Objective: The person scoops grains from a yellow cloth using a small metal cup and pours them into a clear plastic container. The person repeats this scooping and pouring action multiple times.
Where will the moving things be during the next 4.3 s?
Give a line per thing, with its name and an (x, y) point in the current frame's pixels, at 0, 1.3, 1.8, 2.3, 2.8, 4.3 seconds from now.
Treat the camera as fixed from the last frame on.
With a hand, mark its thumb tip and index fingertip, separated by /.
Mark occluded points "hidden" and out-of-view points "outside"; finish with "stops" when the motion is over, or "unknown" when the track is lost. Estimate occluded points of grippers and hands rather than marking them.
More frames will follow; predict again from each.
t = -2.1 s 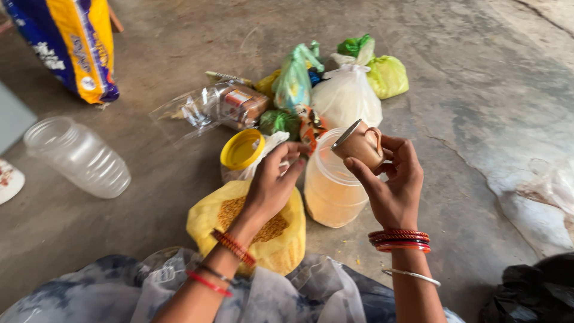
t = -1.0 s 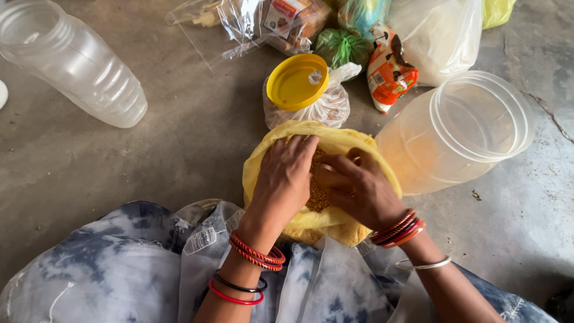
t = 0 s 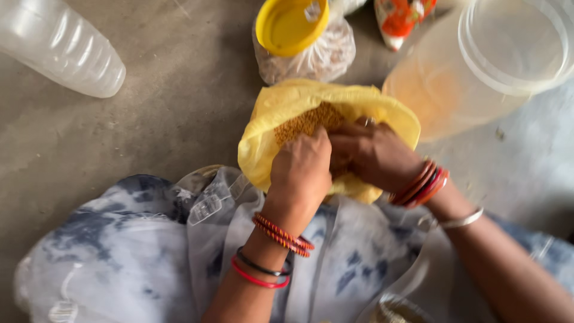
small copper-colored metal cup: (341, 154) (418, 115) (439, 124) outside outside outside
left hand: (313, 159)/(317, 146) (411, 141)/(420, 95) (424, 137)/(421, 94) outside (553, 44)/outside (512, 63)/(517, 20)
right hand: (341, 166)/(322, 146) (409, 157)/(444, 105) (418, 160)/(454, 106) (562, 142)/outside outside outside

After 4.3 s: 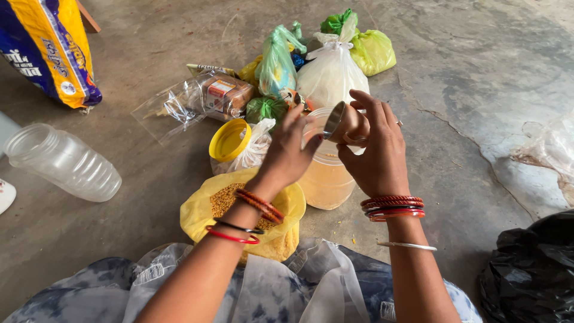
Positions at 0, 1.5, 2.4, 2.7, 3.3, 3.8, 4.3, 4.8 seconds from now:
small copper-colored metal cup: (346, 125) (253, 198) (246, 203) (254, 195) (255, 192) (264, 152) (352, 112) (370, 113)
left hand: (319, 138)/(310, 118) (230, 200)/(229, 180) (232, 211)/(230, 191) (234, 204)/(231, 184) (242, 203)/(236, 177) (254, 169)/(237, 131) (325, 120)/(313, 93) (332, 153)/(313, 133)
right hand: (340, 149)/(352, 94) (264, 206)/(243, 186) (261, 218)/(245, 185) (258, 214)/(253, 180) (257, 215)/(255, 174) (264, 182)/(270, 130) (342, 132)/(365, 95) (358, 129)/(381, 96)

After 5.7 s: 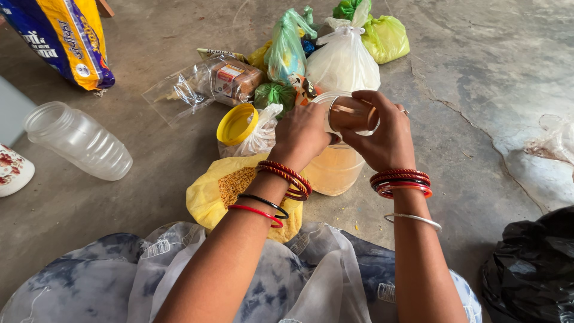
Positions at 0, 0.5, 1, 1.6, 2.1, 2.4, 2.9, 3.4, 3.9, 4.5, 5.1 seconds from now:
small copper-colored metal cup: (352, 115) (344, 103) (266, 155) (239, 194) (275, 165) (251, 177) (253, 179) (254, 180) (256, 182) (241, 164) (337, 121)
left hand: (334, 139)/(319, 121) (306, 133)/(296, 118) (241, 186)/(238, 172) (234, 209)/(226, 171) (219, 200)/(218, 177) (217, 187)/(221, 170) (218, 172)/(226, 166) (206, 165)/(230, 178) (196, 171)/(230, 166) (217, 179)/(219, 147) (328, 120)/(321, 94)
right hand: (342, 135)/(356, 98) (335, 123)/(359, 80) (264, 180)/(262, 131) (247, 213)/(234, 174) (267, 167)/(268, 158) (252, 197)/(253, 168) (244, 174)/(244, 169) (255, 198)/(254, 193) (253, 202)/(254, 165) (237, 188)/(253, 146) (337, 130)/(353, 115)

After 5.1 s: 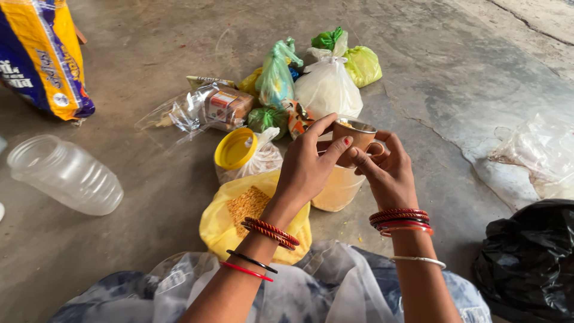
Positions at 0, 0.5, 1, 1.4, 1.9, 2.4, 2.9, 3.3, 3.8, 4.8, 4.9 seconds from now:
small copper-colored metal cup: (352, 142) (357, 136) (361, 134) (356, 135) (348, 125) (280, 165) (263, 189) (271, 191) (265, 213) (266, 208) (266, 206)
left hand: (348, 142)/(335, 118) (357, 125)/(350, 123) (375, 141)/(355, 127) (362, 138)/(341, 139) (357, 133)/(336, 122) (282, 188)/(267, 147) (259, 219)/(247, 188) (258, 240)/(229, 182) (246, 232)/(248, 218) (257, 232)/(243, 196) (261, 227)/(246, 193)
right hand: (353, 150)/(363, 136) (368, 142)/(364, 135) (371, 136)/(359, 146) (376, 133)/(358, 147) (366, 134)/(350, 135) (290, 176)/(294, 152) (261, 209)/(263, 173) (281, 200)/(267, 176) (269, 216)/(253, 206) (275, 227)/(259, 196) (272, 226)/(257, 193)

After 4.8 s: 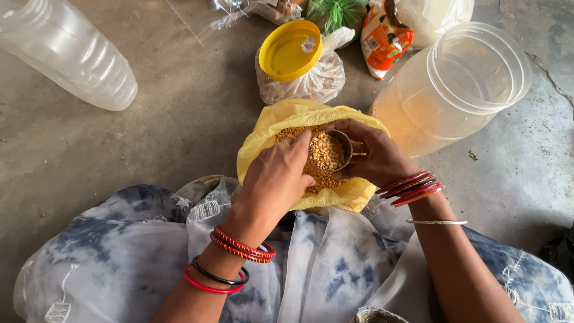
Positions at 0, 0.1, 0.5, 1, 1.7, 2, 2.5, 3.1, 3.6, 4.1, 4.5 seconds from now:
small copper-colored metal cup: (330, 150) (334, 149) (346, 141) (431, 103) (572, 57) (546, 59) (519, 66) (523, 60) (383, 108) (324, 127) (316, 126)
left hand: (313, 178)/(304, 128) (323, 175)/(312, 126) (348, 169)/(329, 102) (448, 150)/(422, 53) outside/(531, 7) outside/(520, 39) (566, 44)/(482, 63) (562, 72)/(505, 12) (377, 144)/(395, 61) (300, 147)/(318, 91) (294, 147)/(308, 101)
right hand: (336, 177)/(323, 131) (337, 178)/(324, 128) (349, 176)/(334, 110) (446, 144)/(440, 78) (566, 106)/outside (553, 95)/outside (549, 82)/(533, 60) (518, 111)/(565, 33) (383, 154)/(411, 90) (317, 157)/(335, 104) (312, 152)/(326, 108)

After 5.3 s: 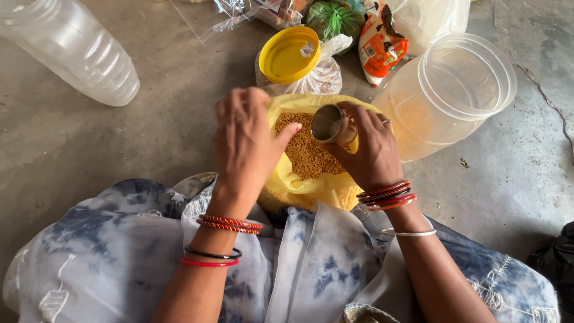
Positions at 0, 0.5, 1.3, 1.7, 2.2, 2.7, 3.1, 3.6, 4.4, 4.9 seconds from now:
small copper-colored metal cup: (334, 125) (345, 158) (369, 175) (362, 148) (375, 154) (338, 157) (382, 126) (366, 134) (325, 172) (334, 159)
yellow bag of grains: (312, 154) (309, 160) (317, 167) (311, 168) (318, 166) (312, 173) (315, 168) (319, 174) (315, 170) (315, 170)
wide clear plastic container: (442, 99) (442, 99) (442, 99) (442, 99) (442, 99) (442, 99) (460, 96) (469, 94) stops
left hand: (292, 128)/(261, 106) (269, 116)/(274, 120) (296, 140)/(246, 114) (278, 159)/(283, 150) (271, 150)/(273, 143) (313, 183)/(308, 138) (292, 204)/(283, 142) (310, 171)/(307, 146) (295, 162)/(297, 160) (316, 172)/(313, 145)
right hand: (328, 148)/(342, 106) (338, 178)/(361, 147) (365, 188)/(377, 160) (371, 143)/(353, 140) (369, 159)/(381, 141) (341, 166)/(330, 144) (390, 129)/(380, 113) (365, 159)/(367, 119) (324, 187)/(317, 154) (339, 188)/(342, 145)

